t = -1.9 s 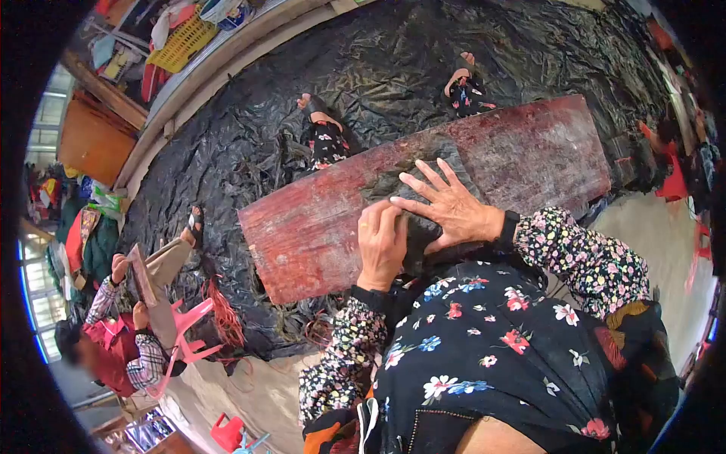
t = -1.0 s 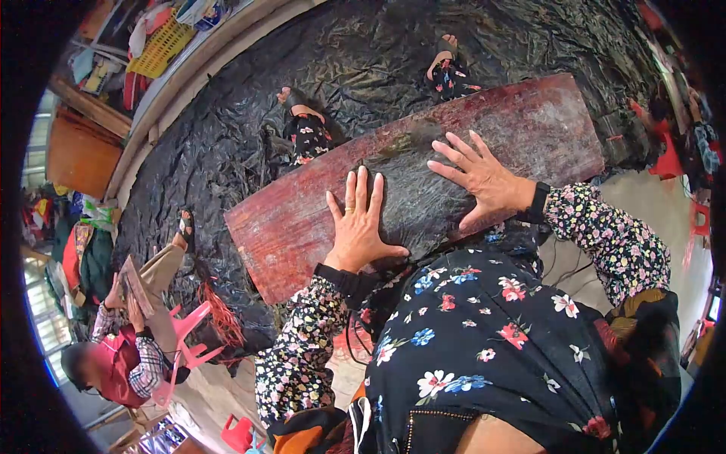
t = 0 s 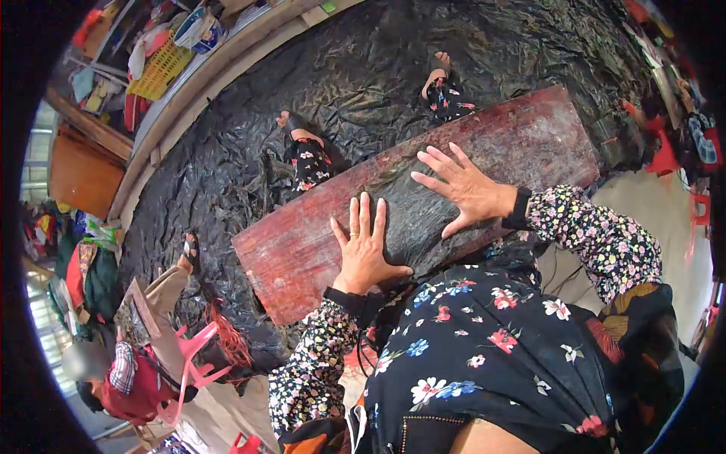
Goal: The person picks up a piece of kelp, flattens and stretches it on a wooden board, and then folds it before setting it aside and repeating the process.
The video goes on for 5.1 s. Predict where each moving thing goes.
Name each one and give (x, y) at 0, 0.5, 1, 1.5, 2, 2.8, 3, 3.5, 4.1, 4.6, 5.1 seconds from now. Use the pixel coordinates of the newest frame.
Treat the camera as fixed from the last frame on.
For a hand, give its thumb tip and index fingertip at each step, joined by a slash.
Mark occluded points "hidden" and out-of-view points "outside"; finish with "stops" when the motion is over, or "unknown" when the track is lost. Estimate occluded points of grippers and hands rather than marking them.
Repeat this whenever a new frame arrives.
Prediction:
folded dark kelp sheet: (413, 213) (419, 211) (415, 200) (430, 201) (435, 201) (443, 197) (445, 200) (441, 200) (439, 200) (441, 197) (446, 197)
right hand: (445, 236)/(416, 175) (453, 180)/(454, 163) (451, 180)/(438, 165) (484, 205)/(476, 196) (453, 207)/(442, 182) (464, 123)/(454, 109) (452, 154)/(446, 149) (453, 148)/(457, 146) (497, 228)/(499, 208) (497, 233)/(497, 225) (491, 202)/(487, 185)

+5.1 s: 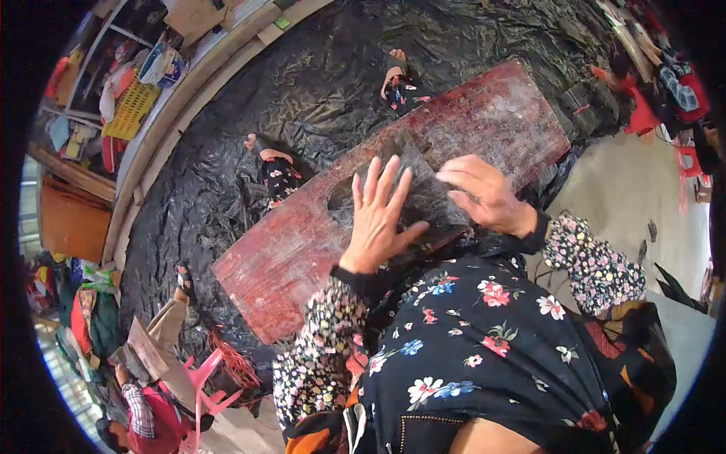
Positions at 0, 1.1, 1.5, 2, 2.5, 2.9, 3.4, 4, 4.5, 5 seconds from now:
folded dark kelp sheet: (404, 197) (396, 202) (392, 196) (396, 199) (395, 193) (390, 194) (412, 194) (425, 201) (558, 146) (483, 167)
left hand: (420, 225)/(409, 171) (376, 230)/(337, 195) (404, 250)/(398, 213) (392, 212)/(384, 174) (381, 213)/(356, 174) (360, 223)/(346, 217) (373, 214)/(361, 194) (362, 186)/(363, 177) (293, 189)/(308, 174) (249, 255)/(251, 246)
right hand: (451, 194)/(443, 179) (428, 176)/(417, 140) (431, 237)/(406, 216) (410, 196)/(393, 171) (425, 175)/(422, 144) (408, 177)/(428, 162) (432, 164)/(420, 167) (460, 175)/(443, 191) (586, 162)/(571, 148) (500, 169)/(487, 169)

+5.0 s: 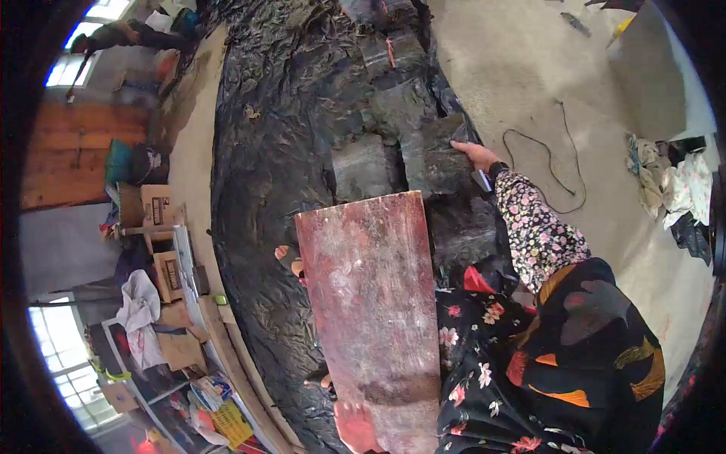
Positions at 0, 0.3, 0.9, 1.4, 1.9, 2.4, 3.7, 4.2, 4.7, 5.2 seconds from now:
long dark green kelp strip: hidden hidden hidden hidden hidden (444, 414) outside outside outside (259, 441)
left hand: (334, 414)/(336, 401) (353, 423)/(351, 414) (362, 430)/(362, 418) outside (481, 404)/(478, 411) (447, 409)/(443, 410) outside unknown
right hand: (450, 141)/(445, 148) (440, 145)/(445, 149) (435, 188)/(419, 172) (439, 217)/(425, 209) (430, 323)/(418, 316) (445, 330)/(439, 311) (416, 431)/(411, 423) unknown

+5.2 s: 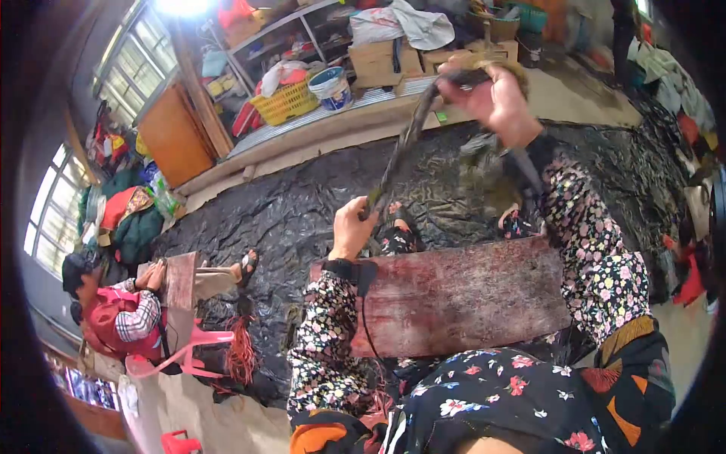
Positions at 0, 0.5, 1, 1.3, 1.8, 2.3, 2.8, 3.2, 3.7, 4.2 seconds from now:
long dark green kelp strip: (437, 91) (393, 175) (465, 245) (469, 223) (468, 206) (465, 236) (459, 225) (459, 210) (464, 221) (465, 215)
left hand: (376, 214)/(370, 204) (368, 150)/(369, 147) (429, 216)/(427, 219) (463, 245)/(464, 224) (458, 227)/(458, 233) (436, 235)/(433, 228) (433, 228)/(440, 218) (455, 225)/(448, 210) (433, 222)/(434, 238) (459, 213)/(457, 209)
right hand: (479, 61)/(451, 65) (461, 147)/(461, 159) (467, 238)/(457, 233) (471, 232)/(471, 223) (484, 216)/(486, 220) (495, 216)/(499, 221) (485, 232)/(482, 211) (470, 225)/(478, 217) (481, 222)/(489, 223) (478, 200)/(482, 203)

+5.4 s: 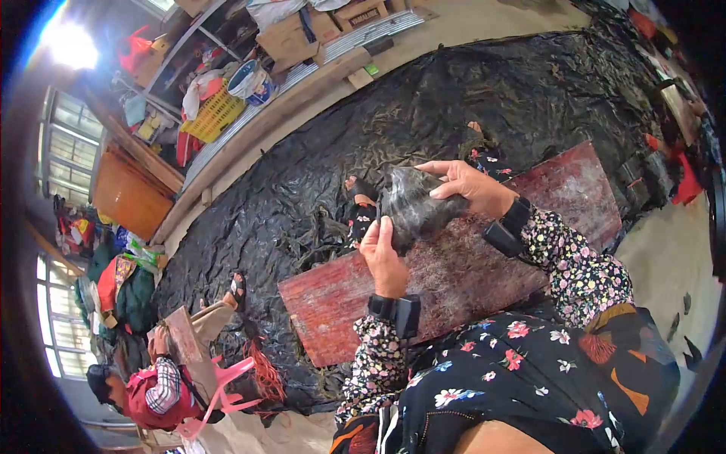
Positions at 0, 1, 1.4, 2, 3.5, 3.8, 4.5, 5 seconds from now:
left hand: (387, 216)/(395, 213) (391, 214)/(398, 208) (383, 202)/(390, 207) (366, 205)/(379, 200) (365, 194)/(378, 191) (398, 207)/(401, 200) (396, 208)/(407, 208) (366, 192)/(376, 185)
right hand: (430, 201)/(409, 176) (427, 187)/(423, 202) (432, 200)/(422, 204) (436, 166)/(436, 186) (428, 187)/(420, 187) (431, 174)/(431, 191) (430, 181)/(435, 194) (430, 184)/(417, 187)

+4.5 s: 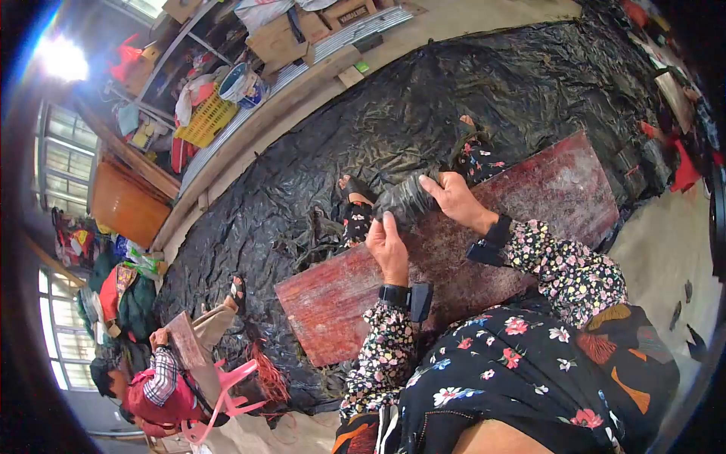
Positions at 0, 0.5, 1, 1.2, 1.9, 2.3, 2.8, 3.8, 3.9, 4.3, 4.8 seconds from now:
left hand: (385, 212)/(397, 211) (355, 197)/(366, 189) (390, 203)/(397, 198) (379, 199)/(390, 197) (388, 204)/(396, 206) (370, 187)/(378, 185) (375, 190)/(384, 192) (399, 207)/(399, 199) (401, 209)/(404, 203) (367, 191)/(378, 207) (383, 188)/(390, 182)
right hand: (419, 183)/(425, 196) (418, 187)/(406, 190) (415, 175)/(402, 180) (415, 170)/(408, 180) (414, 203)/(411, 205) (423, 154)/(417, 169) (418, 175)/(436, 194) (432, 155)/(425, 167) (437, 153)/(427, 162) (426, 165)/(420, 172) (423, 174)/(413, 174)

